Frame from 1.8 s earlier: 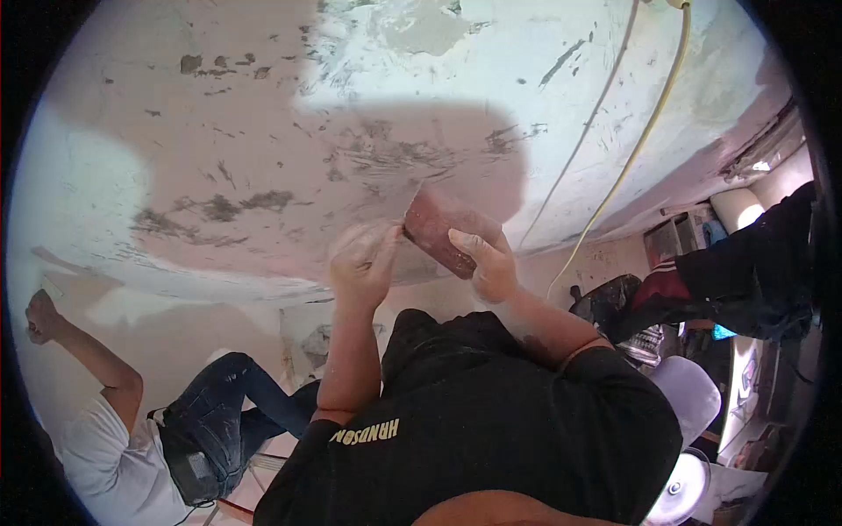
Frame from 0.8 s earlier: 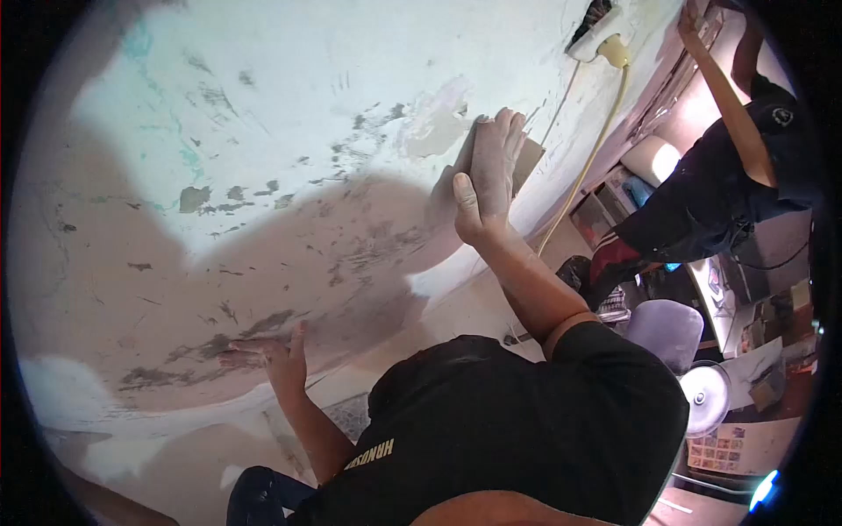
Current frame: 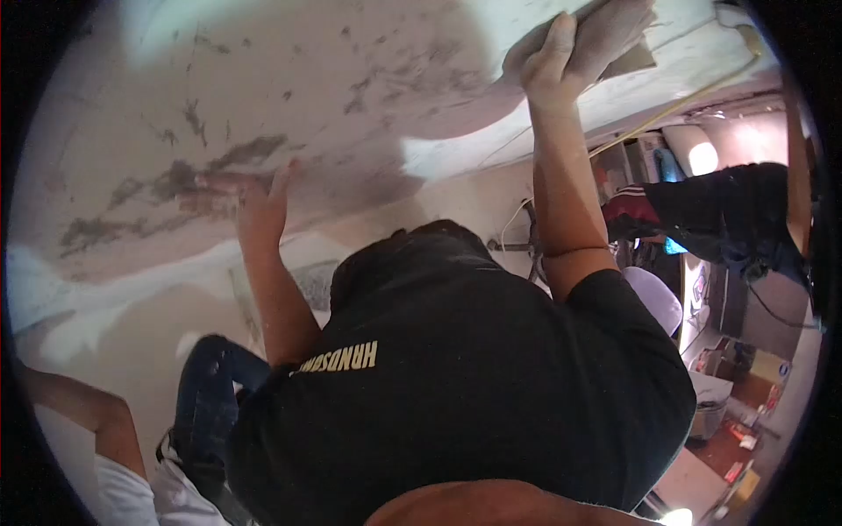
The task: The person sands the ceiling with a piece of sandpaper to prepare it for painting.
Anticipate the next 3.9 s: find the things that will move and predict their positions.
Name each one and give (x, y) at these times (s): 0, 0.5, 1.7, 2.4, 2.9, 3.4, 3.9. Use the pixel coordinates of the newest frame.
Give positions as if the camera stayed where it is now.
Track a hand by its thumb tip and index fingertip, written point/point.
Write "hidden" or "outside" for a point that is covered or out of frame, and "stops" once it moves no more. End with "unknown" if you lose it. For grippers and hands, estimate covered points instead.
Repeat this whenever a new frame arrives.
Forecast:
reddish-brown sandpaper sheet: (618, 46) (598, 48) (484, 133) (428, 178) (424, 180) (433, 176) (425, 182)
left hand: (268, 184)/(268, 156) (279, 187)/(266, 169) (323, 185)/(286, 189) (366, 197)/(346, 194) stops
right hand: (568, 26)/(634, 4) (538, 30)/(624, 14) (456, 132)/(491, 119) (415, 176)/(429, 167) (408, 179)/(423, 169) (414, 175)/(429, 163) (405, 181)/(419, 169)

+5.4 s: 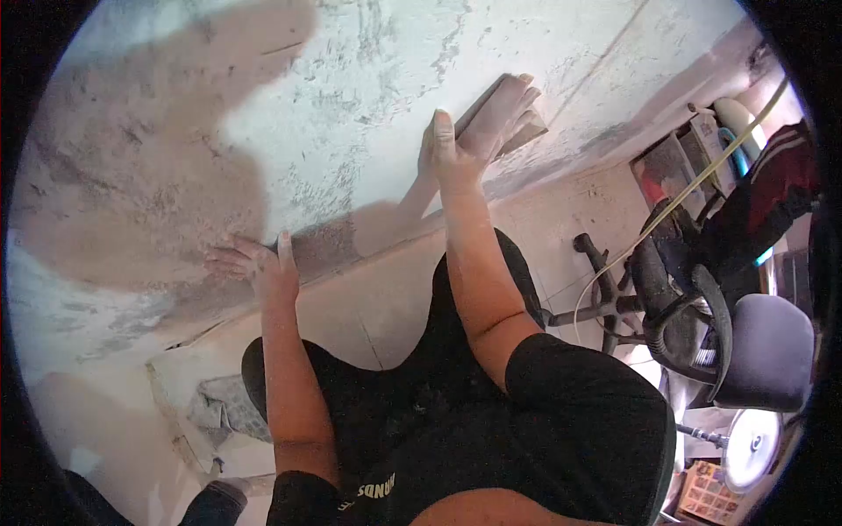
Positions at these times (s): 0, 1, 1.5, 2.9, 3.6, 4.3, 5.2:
reddish-brown sandpaper sheet: (507, 121) (514, 125) (520, 124) (615, 84) (617, 58) outside hidden
left hand: (285, 232)/(220, 233) (287, 225)/(216, 238) (288, 233)/(243, 235) (313, 224)/(278, 236) (313, 234)/(262, 222) (310, 230)/(237, 214) (303, 228)/(247, 209)
right hand: (430, 113)/(519, 80) (469, 114)/(523, 86) (470, 111)/(521, 83) (607, 68)/(622, 62) (589, 35)/(621, 33) unknown

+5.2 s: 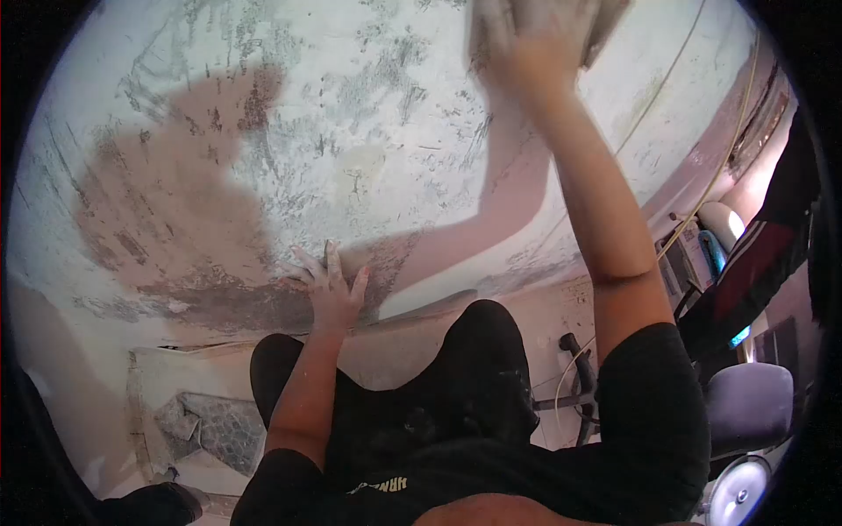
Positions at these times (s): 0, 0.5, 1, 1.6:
reddish-brown sandpaper sheet: (595, 26) (635, 15) (628, 23) (517, 56)
right hand: outside outside (522, 10)/outside (428, 59)/(439, 12)

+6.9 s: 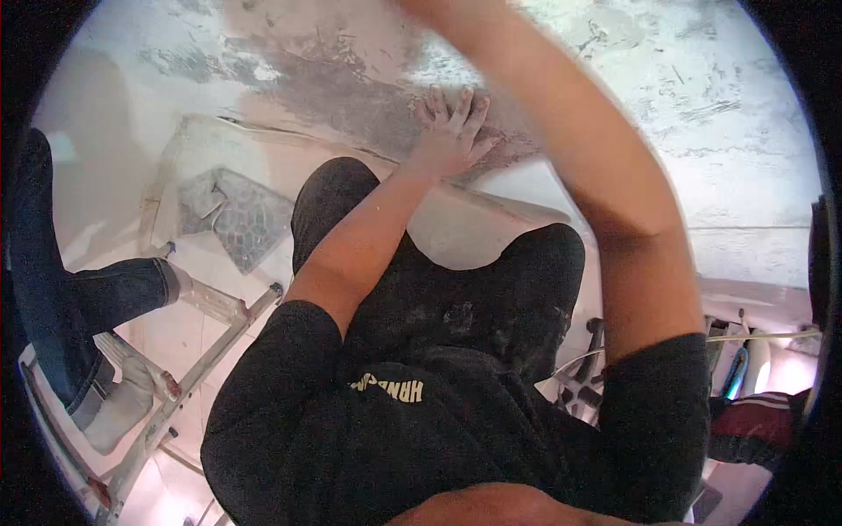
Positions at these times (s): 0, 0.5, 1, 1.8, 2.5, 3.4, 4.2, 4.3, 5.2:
reddish-brown sandpaper sheet: hidden (457, 116) (471, 206) (462, 208) (462, 209) (463, 210) (459, 211) (460, 209) (464, 206)

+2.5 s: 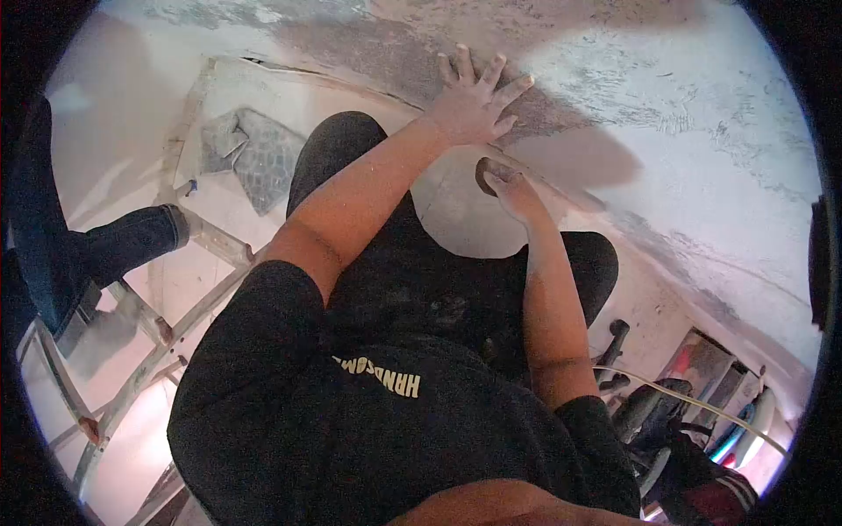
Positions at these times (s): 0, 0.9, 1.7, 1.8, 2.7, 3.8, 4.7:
reddish-brown sandpaper sheet: (488, 176) (490, 177) (487, 176) (489, 175) (495, 171) (499, 179) (484, 201)
left hand: (515, 119)/(532, 81) (516, 122)/(528, 77) (514, 122)/(520, 74) (515, 122)/(515, 71) (526, 123)/(494, 46) (528, 129)/(514, 59) (265, 132)/(258, 125)
right hand: (487, 175)/(488, 170) (488, 179)/(489, 169) (484, 180)/(487, 174) (482, 182)/(482, 172) (489, 178)/(493, 179) (489, 185)/(489, 182) (484, 194)/(496, 190)

